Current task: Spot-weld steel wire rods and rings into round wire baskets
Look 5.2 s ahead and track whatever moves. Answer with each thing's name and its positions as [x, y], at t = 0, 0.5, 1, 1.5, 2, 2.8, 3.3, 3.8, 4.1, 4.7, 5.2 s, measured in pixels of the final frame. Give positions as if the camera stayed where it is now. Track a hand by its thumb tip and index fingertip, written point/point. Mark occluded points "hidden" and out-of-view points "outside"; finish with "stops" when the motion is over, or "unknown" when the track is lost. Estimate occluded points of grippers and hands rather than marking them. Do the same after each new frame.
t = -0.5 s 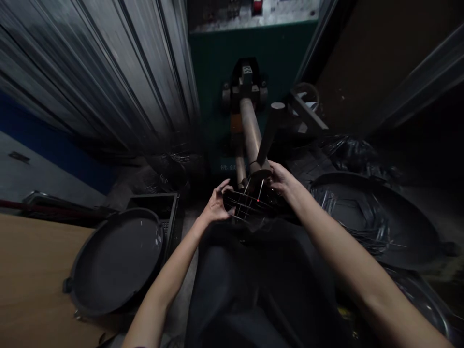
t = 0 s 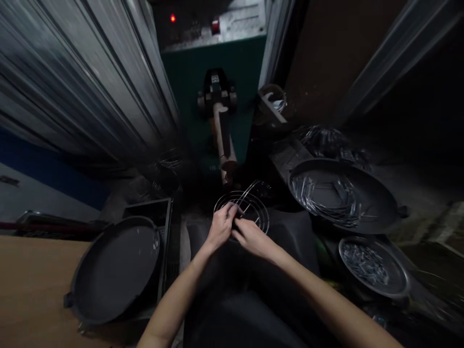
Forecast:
round wire basket with hoop handle: [242, 212] [259, 267] [263, 295] [257, 298] [252, 285] [254, 271] [245, 269] [250, 265] [249, 266] [255, 242] [237, 207]
left hand: [237, 204]/[242, 211] [236, 205]/[230, 220] [242, 235]/[246, 227] [237, 225]/[239, 217] [228, 199]/[231, 194] [223, 189]/[226, 185] [221, 188]/[221, 187] [222, 187]/[222, 187] [224, 186]/[224, 187] [205, 242]/[225, 253] [205, 209]/[209, 216]
right hand: [234, 227]/[229, 229] [291, 223]/[279, 215] [287, 239]/[272, 225] [273, 227]/[262, 217] [255, 199]/[243, 191] [245, 187]/[241, 186] [239, 186]/[241, 187] [241, 185]/[245, 188] [249, 188]/[252, 194] [291, 187]/[283, 191] [358, 257]/[361, 262]

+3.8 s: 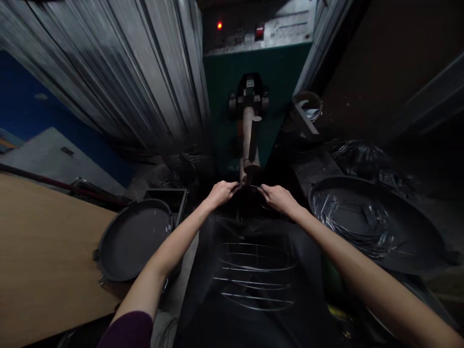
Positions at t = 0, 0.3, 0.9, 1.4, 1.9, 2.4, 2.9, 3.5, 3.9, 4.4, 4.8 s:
round wire basket with hoop handle: [254, 267] [253, 267] [262, 246] [250, 210] [228, 212] [228, 210] [228, 207] [222, 206] [222, 205] [225, 208] [221, 206]
short steel wire piece: hidden hidden hidden hidden hidden hidden [258, 197] [249, 194] [248, 190] [250, 189] [246, 186]
left hand: [238, 188]/[238, 188] [240, 188]/[240, 189] [214, 236]/[232, 251] [219, 206]/[222, 212] [212, 204]/[218, 209] [211, 203]/[217, 208] [205, 203]/[211, 208] [203, 202]/[209, 207] [203, 199]/[209, 205] [204, 197]/[209, 203] [200, 194]/[206, 199]
right hand: [257, 190]/[261, 194] [265, 194]/[267, 201] [309, 201]/[301, 203] [377, 291]/[380, 297] [378, 285]/[371, 292] [365, 278]/[363, 281] [258, 198]/[260, 200] [248, 195]/[253, 196] [248, 193]/[252, 193] [254, 194]/[257, 197] [254, 199]/[256, 202]

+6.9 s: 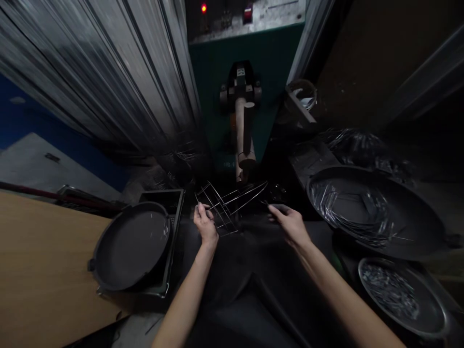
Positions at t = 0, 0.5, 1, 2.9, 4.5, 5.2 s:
round wire basket with hoop handle: [221, 205] [218, 206] [220, 204] outside hidden hidden
round wire basket with hoop handle: hidden hidden hidden hidden [312, 139] [276, 242]
short steel wire piece: [265, 204] [246, 193] [246, 190] hidden hidden hidden
left hand: [200, 203]/[208, 209] [199, 200]/[207, 206] [201, 194]/[209, 200] outside [249, 201]/[245, 188] [258, 222]/[262, 224]
right hand: [267, 205]/[268, 206] [246, 196]/[250, 196] [245, 192]/[250, 192] unknown

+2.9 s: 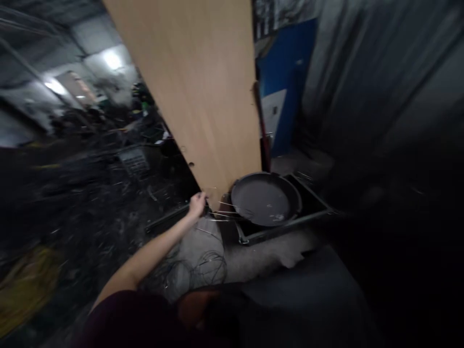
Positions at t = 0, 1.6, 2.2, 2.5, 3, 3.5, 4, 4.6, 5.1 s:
left hand: [222, 189]/[225, 195] outside outside outside outside/[457, 343] outside outside outside outside

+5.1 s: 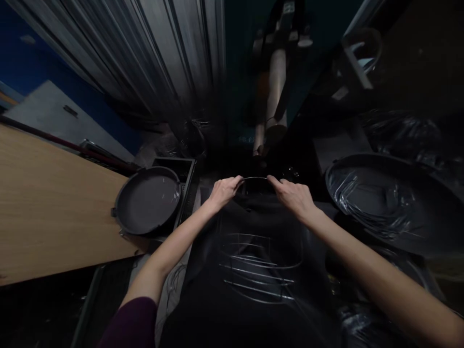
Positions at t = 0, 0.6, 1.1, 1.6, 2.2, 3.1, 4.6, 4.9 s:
round wire basket with hoop handle: [260, 261] [264, 260] [261, 259] [261, 272] [264, 269] [265, 242] [254, 231] [253, 230]
left hand: [243, 183]/[244, 180] [248, 172]/[252, 167] [248, 175]/[251, 171] [249, 192]/[253, 188] [249, 186]/[253, 182] [249, 159]/[255, 155] [244, 158]/[245, 157] [243, 157]/[244, 157]
right hand: [279, 186]/[268, 176] [281, 178]/[273, 170] [282, 182]/[272, 172] [280, 202]/[269, 191] [281, 194]/[272, 184] [284, 165]/[275, 159] [278, 159]/[276, 161] [277, 160]/[278, 164]

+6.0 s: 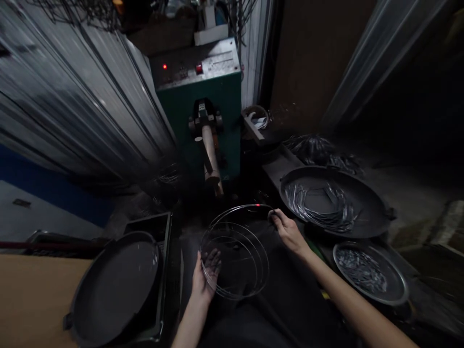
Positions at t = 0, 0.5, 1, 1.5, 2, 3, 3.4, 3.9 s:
round wire basket with hoop handle: [236, 256] [218, 224] [211, 219] [201, 221] [198, 220] [198, 220] [200, 219] [202, 216]
short steel wire piece: hidden hidden hidden [232, 205] [221, 203] [221, 201] [222, 199] [222, 195]
left hand: [201, 251]/[207, 251] [190, 224]/[196, 229] [189, 220]/[195, 217] [180, 227]/[187, 224] [178, 225]/[185, 223] [181, 218]/[188, 216] [180, 217]/[188, 215] [178, 210]/[186, 210]
right hand: [270, 213]/[266, 217] [344, 263]/[357, 271] [328, 235]/[332, 241] [230, 205]/[234, 209] [220, 206]/[225, 205] [221, 202]/[225, 202] [224, 204]/[227, 204] [226, 214]/[229, 215]

